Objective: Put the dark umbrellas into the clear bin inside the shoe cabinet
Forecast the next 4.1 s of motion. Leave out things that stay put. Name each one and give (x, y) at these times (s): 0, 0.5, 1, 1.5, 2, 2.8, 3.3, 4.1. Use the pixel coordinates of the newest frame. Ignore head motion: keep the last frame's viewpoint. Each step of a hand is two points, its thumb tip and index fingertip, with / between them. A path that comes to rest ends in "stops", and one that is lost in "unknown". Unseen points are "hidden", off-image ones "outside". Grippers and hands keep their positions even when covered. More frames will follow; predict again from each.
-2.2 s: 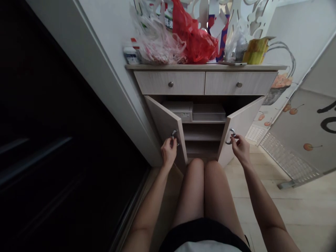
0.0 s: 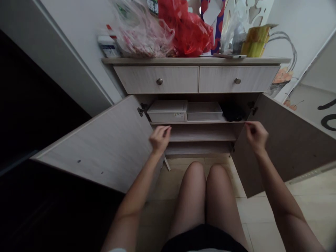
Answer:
clear plastic bin: (204, 112) (204, 113) (209, 113) (210, 137) (207, 158) stops
navy folded umbrella: (228, 112) (228, 112) (228, 112) (228, 112) (228, 112) (227, 110) (225, 116) (206, 151)
right hand: (247, 125)/(244, 125) (220, 113)/(219, 114) (226, 114)/(225, 116) (235, 146)/(230, 146) (234, 168)/(228, 169) (225, 117)/(228, 114) (231, 121)/(233, 119) (221, 153)/(217, 149)

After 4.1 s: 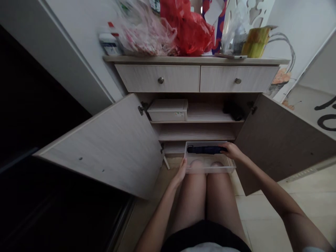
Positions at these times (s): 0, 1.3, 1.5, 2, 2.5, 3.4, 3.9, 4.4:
dark patterned folded umbrella: (233, 111) (228, 115) (222, 127) (209, 155) (205, 155) (206, 153) (206, 154) hidden
black patterned folded umbrella: (239, 111) (239, 111) (239, 111) (239, 111) (239, 111) (235, 109) (228, 115) (214, 159)
right hand: (221, 152)/(217, 148) (235, 120)/(237, 118) (233, 133)/(234, 130) (223, 155)/(221, 151) (222, 160)/(219, 155) (236, 116)/(237, 113) (237, 118)/(237, 119) (229, 158)/(227, 157)

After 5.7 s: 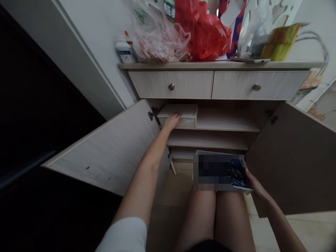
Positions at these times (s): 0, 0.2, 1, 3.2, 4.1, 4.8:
clear plastic bin: (222, 172) (221, 171) (221, 170) (207, 149) hidden hidden
white plastic drawer case: (178, 115) (180, 115) (198, 122) (207, 144) (211, 120) (210, 115)
left hand: (180, 121)/(182, 116) (181, 118)/(185, 116) (180, 117)/(184, 125) (183, 142)/(189, 147) (197, 126)/(194, 123) (195, 121)/(194, 122)
right hand: (245, 168)/(237, 166) (245, 168)/(237, 167) (244, 168)/(238, 168) (232, 147)/(227, 139) (237, 115)/(230, 117) (227, 120)/(228, 120)

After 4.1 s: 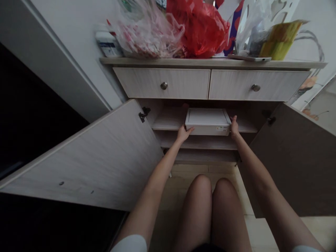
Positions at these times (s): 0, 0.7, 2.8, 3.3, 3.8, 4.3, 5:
left cabinet door: (101, 158) (101, 158) (101, 158) (123, 156) (142, 154) (171, 140) (171, 133)
right cabinet door: (299, 161) (299, 161) (299, 161) (282, 154) (266, 148) (249, 141) (241, 134)
white plastic drawer case: (208, 122) (207, 117) (207, 111) (207, 111) (207, 111) (207, 111) hidden
left hand: (193, 129)/(189, 125) (190, 123)/(189, 123) (157, 153)/(155, 146) unknown
right hand: (235, 117)/(227, 119) (224, 122)/(225, 121) (260, 158)/(264, 152) unknown

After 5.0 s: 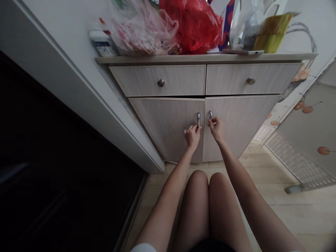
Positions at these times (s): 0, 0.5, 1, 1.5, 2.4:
left hand: (200, 127)/(199, 128) (200, 124)/(199, 124) (200, 123)/(199, 123) (201, 126)/(196, 120) (197, 127)/(195, 120)
right hand: (210, 118)/(210, 122) (209, 116)/(209, 119) (209, 116)/(209, 119) (209, 119)/(212, 117) (213, 128)/(214, 118)

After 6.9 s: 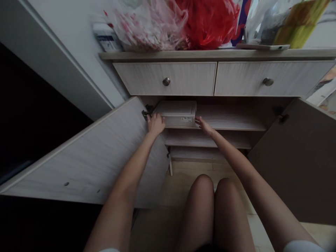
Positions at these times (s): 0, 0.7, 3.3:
clear plastic bin: hidden (198, 118) (214, 117)
left hand: (165, 118)/(163, 112) (177, 116)/(177, 113) (178, 116)/(178, 113)
right hand: (200, 115)/(194, 116) (208, 112)/(202, 115) (215, 120)/(213, 111)

